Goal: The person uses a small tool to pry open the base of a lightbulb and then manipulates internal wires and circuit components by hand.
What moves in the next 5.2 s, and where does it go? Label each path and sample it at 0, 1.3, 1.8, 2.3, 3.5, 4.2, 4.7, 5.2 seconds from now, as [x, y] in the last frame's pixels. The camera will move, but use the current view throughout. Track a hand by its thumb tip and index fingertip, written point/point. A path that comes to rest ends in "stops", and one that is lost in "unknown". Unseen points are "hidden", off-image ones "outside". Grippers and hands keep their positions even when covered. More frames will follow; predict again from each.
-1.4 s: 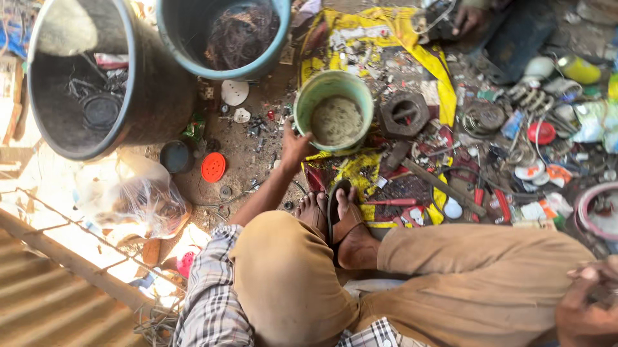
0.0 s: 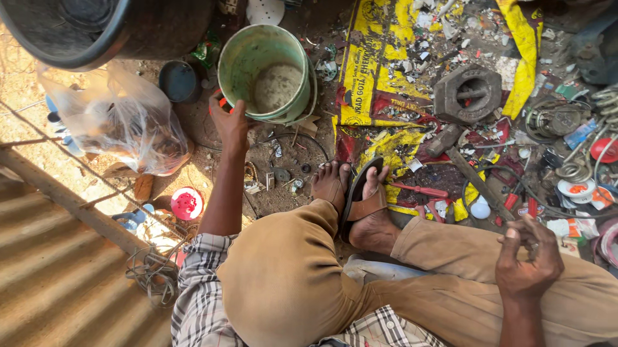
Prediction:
hammer: [462, 164] [447, 154] [438, 176] [447, 181] stops
small dark scrap piece: hidden hidden hidden hidden hidden [443, 43] [438, 40] [459, 66]
left hand: [245, 99]/[228, 87] [344, 191]/[338, 169] [341, 275]/[333, 206] [319, 294]/[309, 212] [290, 250]/[280, 205] [345, 171]/[337, 171] [343, 178]/[331, 171] [343, 170]/[331, 163]
right hand: [514, 226]/[525, 217] [446, 160]/[455, 150] [443, 183]/[445, 173] [405, 162]/[415, 153] [408, 162]/[406, 157] [440, 30]/[431, 23] [434, 32]/[433, 30] [441, 52]/[442, 45]

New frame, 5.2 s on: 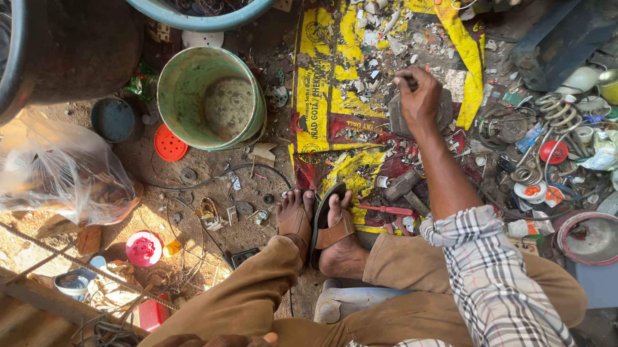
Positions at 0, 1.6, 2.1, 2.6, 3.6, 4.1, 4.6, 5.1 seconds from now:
small dark scrap piece: [410, 83] outside hidden hidden hidden hidden hidden hidden
right hand: [391, 69]/[391, 62] outside outside outside [382, 268]/[385, 259] [438, 214]/[440, 198] [527, 183]/[530, 173] [492, 223]/[480, 211]

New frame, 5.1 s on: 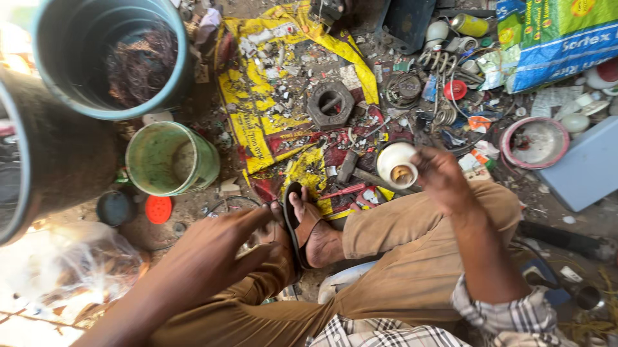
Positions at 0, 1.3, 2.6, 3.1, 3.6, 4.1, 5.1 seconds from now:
white bulb holder: [397, 165] [317, 232] [277, 197] [282, 196] [276, 200] [279, 204] [288, 197]
pink-handled pliers: [361, 201] [361, 201] hidden [368, 179] [352, 181] [347, 212] [336, 225]
red screwdriver: [346, 190] [346, 190] [346, 190] [340, 177] [332, 188] stops
left hand: [271, 252]/[270, 221] [312, 253]/[321, 222] [279, 220]/[282, 187] [281, 218]/[286, 190] [275, 223]/[279, 182] [279, 229]/[284, 201] [286, 217]/[288, 181]
right hand: [415, 159]/[405, 156] [334, 231]/[341, 232] [354, 200]/[355, 203] [366, 184]/[372, 180] [357, 189]/[366, 186] [371, 243]/[343, 215] [364, 251]/[345, 237]

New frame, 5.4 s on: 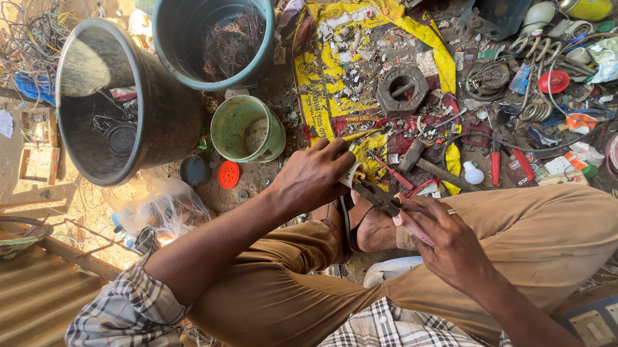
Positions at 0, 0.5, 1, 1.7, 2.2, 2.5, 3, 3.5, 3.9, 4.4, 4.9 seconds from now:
white bulb holder: [351, 174] [344, 185] [336, 167] [319, 135] [153, 97] [292, 148] [334, 163] [329, 141] [338, 140] [345, 185] [318, 157]
pink-handled pliers: [394, 209] [378, 216] [412, 202] [405, 190] [424, 182] [424, 192] [421, 197] [417, 200] [411, 205] [421, 187] [389, 175]
orange socket insert: hidden hidden [335, 167] [319, 135] [153, 97] [291, 147] [334, 163] [327, 139] hidden hidden hidden
left hand: [345, 191]/[346, 162] [348, 193]/[352, 175] [351, 181]/[360, 148] [326, 150]/[325, 125] [185, 99]/[165, 76] [310, 163]/[316, 129] [352, 182]/[356, 152] [304, 109]/[344, 117] [316, 113]/[350, 106] [341, 154]/[355, 125] [319, 122]/[327, 141]
right hand: [416, 235]/[400, 212] [390, 250]/[389, 255] [437, 235]/[410, 238] [425, 205]/[412, 215] [422, 197]/[411, 188] [435, 219]/[421, 206] [430, 229]/[420, 201] [417, 228]/[408, 203] [412, 233]/[401, 205] [409, 222]/[400, 198] [397, 188]/[401, 177]

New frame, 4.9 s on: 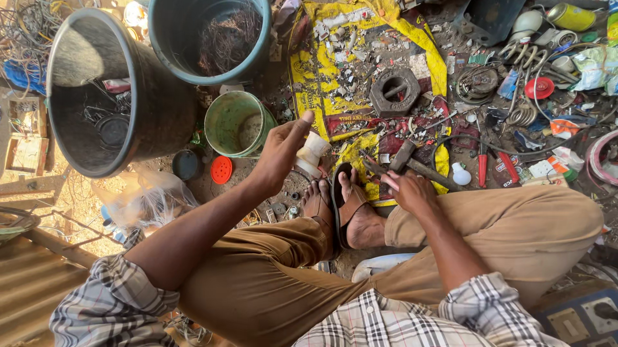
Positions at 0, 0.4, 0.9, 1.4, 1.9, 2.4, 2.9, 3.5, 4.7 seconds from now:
white bulb holder: [311, 153] [348, 184] [361, 155] [344, 123] [340, 136] [343, 142] [348, 142] [350, 146] [321, 130]
pink-handled pliers: [380, 173] [382, 176] [384, 181] [387, 190] stops
left hand: [312, 119]/[320, 139] [349, 207]/[343, 149] [363, 164]/[357, 145] [346, 125]/[348, 106] [337, 122]/[341, 118] [334, 119]/[338, 120] [339, 123]/[339, 129] [346, 127]/[341, 130] [312, 102]/[317, 127]
right hand: [388, 187]/[392, 176] [377, 182]/[357, 166] [369, 143]/[365, 151] [341, 140]/[350, 114] [337, 155]/[345, 136] [344, 159]/[357, 129] [347, 155]/[355, 133] [348, 164]/[357, 144] [315, 142]/[328, 117]

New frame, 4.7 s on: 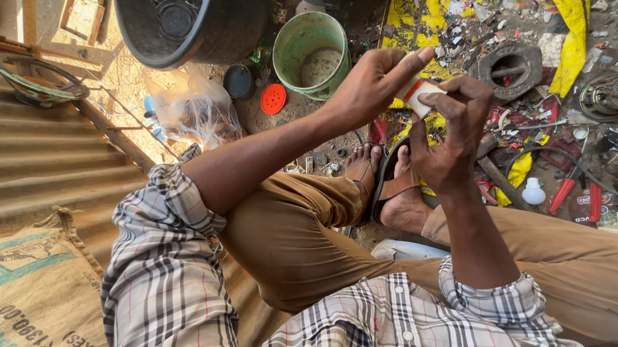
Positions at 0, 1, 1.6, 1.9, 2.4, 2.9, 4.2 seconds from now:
white bulb holder: [419, 95] [390, 102] [397, 121] [410, 123] hidden hidden hidden
orange socket insert: hidden [405, 105] [406, 122] [404, 113] [401, 98] [426, 126] [390, 118]
left hand: [425, 57]/[410, 89] [404, 69]/[410, 90] [409, 84]/[412, 109] [404, 84]/[409, 119] [402, 90]/[427, 88] [424, 115]/[416, 120] [410, 87]/[394, 120]
right hand: [408, 107]/[438, 82] [424, 129]/[430, 113] [393, 139]/[408, 106] [401, 142]/[428, 108] [411, 132]/[435, 108] [426, 139]/[445, 115] [435, 177]/[450, 172]

